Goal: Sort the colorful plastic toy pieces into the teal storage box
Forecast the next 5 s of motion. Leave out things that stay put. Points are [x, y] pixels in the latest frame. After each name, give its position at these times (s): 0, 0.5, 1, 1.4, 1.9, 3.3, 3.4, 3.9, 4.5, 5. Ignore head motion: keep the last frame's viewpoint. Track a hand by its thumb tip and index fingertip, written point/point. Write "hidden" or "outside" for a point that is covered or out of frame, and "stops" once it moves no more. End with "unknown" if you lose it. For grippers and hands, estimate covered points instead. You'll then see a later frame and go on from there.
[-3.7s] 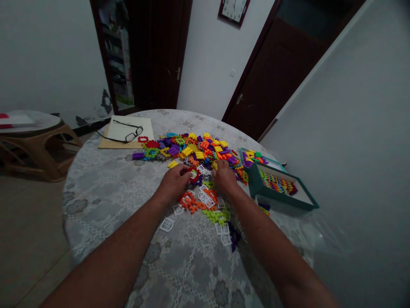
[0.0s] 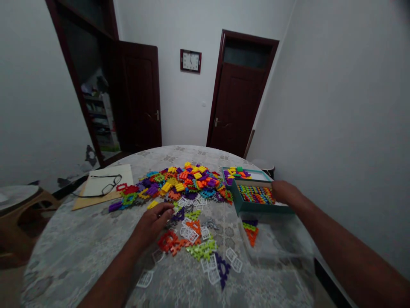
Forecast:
orange square frame toy piece: [168, 241] [168, 241] [173, 244] hidden hidden [179, 225] [176, 220] [170, 222] [163, 225] [163, 225]
stack of green and purple toy triangles: [205, 251] [205, 251] [196, 248] [199, 239] [209, 234] [212, 246] [212, 245] [206, 240] [206, 242] [209, 241]
stack of orange and purple toy triangles: [194, 228] [194, 228] [194, 228] [194, 220] [203, 215] stops
left hand: [175, 209]/[176, 209] outside/[156, 247] [182, 271]/[174, 227] [194, 247]/[184, 217] [199, 224]/[197, 216] [181, 230]/[185, 218] [174, 222]/[178, 216] [167, 220]/[171, 213] [193, 241]/[198, 234] [199, 247]/[204, 240]

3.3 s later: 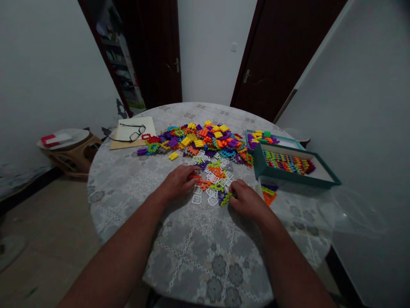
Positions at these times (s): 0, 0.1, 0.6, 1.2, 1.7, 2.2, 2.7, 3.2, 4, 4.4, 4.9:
orange square frame toy piece: [194, 175] [192, 169] [186, 171] [180, 172] stops
stack of green and purple toy triangles: [224, 197] [224, 196] [218, 191] [219, 192] [222, 192] [222, 191] [222, 190] [222, 192] [222, 183] [218, 184] [217, 193]
left hand: [196, 179]/[200, 170] [190, 171]/[194, 167] [183, 168]/[188, 164] [206, 189]/[212, 185] [212, 195]/[217, 190] [212, 197]/[217, 194] [212, 194]/[215, 194] [214, 201]/[215, 196] [212, 195]/[214, 194] [208, 185]/[214, 181] [210, 191]/[217, 186]
right hand: [234, 197]/[231, 196] [233, 197]/[232, 196] [224, 193]/[217, 187] [223, 195]/[223, 197] [227, 192]/[225, 191] [227, 195]/[227, 196] [228, 194]/[230, 197] [226, 195]/[227, 198] [215, 189]/[218, 190] [222, 191]/[223, 197] [226, 202]/[226, 202]

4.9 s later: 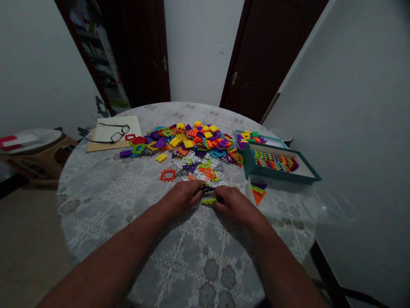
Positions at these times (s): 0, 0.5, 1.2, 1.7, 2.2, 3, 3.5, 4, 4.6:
stack of green and purple toy triangles: [208, 195] [212, 194] [264, 189] [264, 200] [264, 204] stops
stack of orange and purple toy triangles: [207, 173] [207, 173] [207, 173] [207, 173] [207, 173] [203, 171] [209, 178] [208, 173] [199, 177]
left hand: [200, 193]/[208, 188] [204, 198]/[209, 199] [199, 182]/[199, 184] [201, 185]/[200, 186] [185, 170]/[185, 169] [184, 177]/[187, 168] [184, 177]/[184, 177] [187, 181]/[186, 181] [192, 176]/[190, 175]
right hand: [217, 204]/[217, 204] [213, 199]/[208, 193] [270, 195]/[266, 188] [272, 206]/[266, 201] [273, 197]/[270, 196] [211, 181]/[205, 168] [210, 180]/[207, 178] [214, 175]/[208, 167] [205, 178]/[204, 177]

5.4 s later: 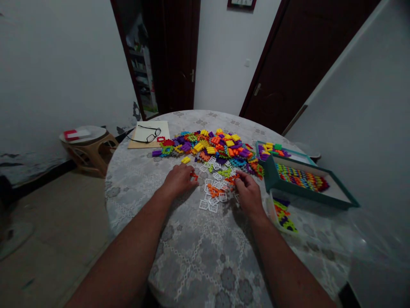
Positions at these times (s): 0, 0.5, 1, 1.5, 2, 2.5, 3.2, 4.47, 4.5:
stack of orange and purple toy triangles: [231, 180] [235, 180] [228, 178] [231, 190] [232, 184] [233, 187] [233, 185] [232, 206] [233, 206]
left hand: [196, 181]/[193, 174] [213, 196]/[213, 188] [212, 179]/[213, 181] [226, 205]/[228, 197] [220, 198]/[225, 196] [225, 211]/[230, 202] [219, 200]/[225, 186] [227, 206]/[233, 203] [227, 206]/[233, 203]
right hand: [235, 178]/[235, 173] [240, 177]/[240, 172] [237, 178]/[238, 173] [240, 177]/[240, 173] [237, 177]/[238, 173] [237, 178]/[238, 173] [238, 177]/[239, 174] [235, 211]/[233, 206] [236, 211]/[233, 204]

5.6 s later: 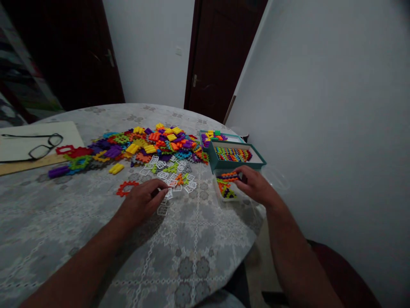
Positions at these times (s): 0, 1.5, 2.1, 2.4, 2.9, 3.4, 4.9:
orange toy triangle: [181, 180] [181, 180] [172, 189] [166, 193] [155, 180] [159, 185] [164, 191]
lime green toy triangle: [185, 180] [185, 180] [178, 187] [174, 191] [176, 190] [173, 187] [166, 200]
left hand: [168, 190]/[167, 192] [147, 182]/[150, 182] [160, 192]/[164, 183] [165, 198]/[169, 187] [152, 187]/[155, 184] [155, 190]/[158, 189] [159, 194]/[163, 193]
right hand: [236, 182]/[232, 177] [194, 191]/[187, 184] [177, 192]/[176, 187] [171, 196]/[168, 188] [180, 191]/[176, 183] [179, 184]/[179, 187] [181, 180]/[177, 172]

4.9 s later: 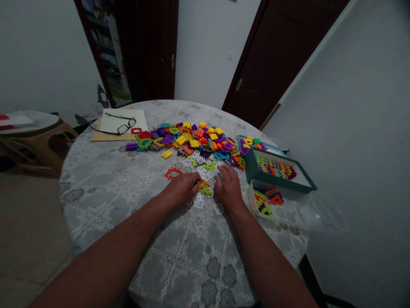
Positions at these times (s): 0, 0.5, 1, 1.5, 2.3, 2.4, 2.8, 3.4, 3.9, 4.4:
orange toy triangle: [202, 184] [204, 186] [202, 187] [201, 190] [199, 183] [194, 193] [196, 175] [201, 191] [201, 189] [202, 187]
left hand: [197, 185]/[201, 185] [201, 199]/[206, 182] [200, 196]/[206, 182] [198, 197]/[201, 192] [198, 190]/[202, 188] [196, 186]/[202, 185] [198, 177]/[198, 174] [200, 187]/[209, 180] [197, 188]/[206, 179] [196, 191]/[202, 187]
right hand: [218, 178]/[215, 169] [223, 177]/[223, 177] [219, 176]/[219, 183] [212, 193]/[214, 197] [211, 193]/[212, 197] [211, 193]/[212, 196] [211, 194]/[209, 193] [207, 196]/[202, 190] [206, 195]/[204, 191] [205, 195]/[200, 186]

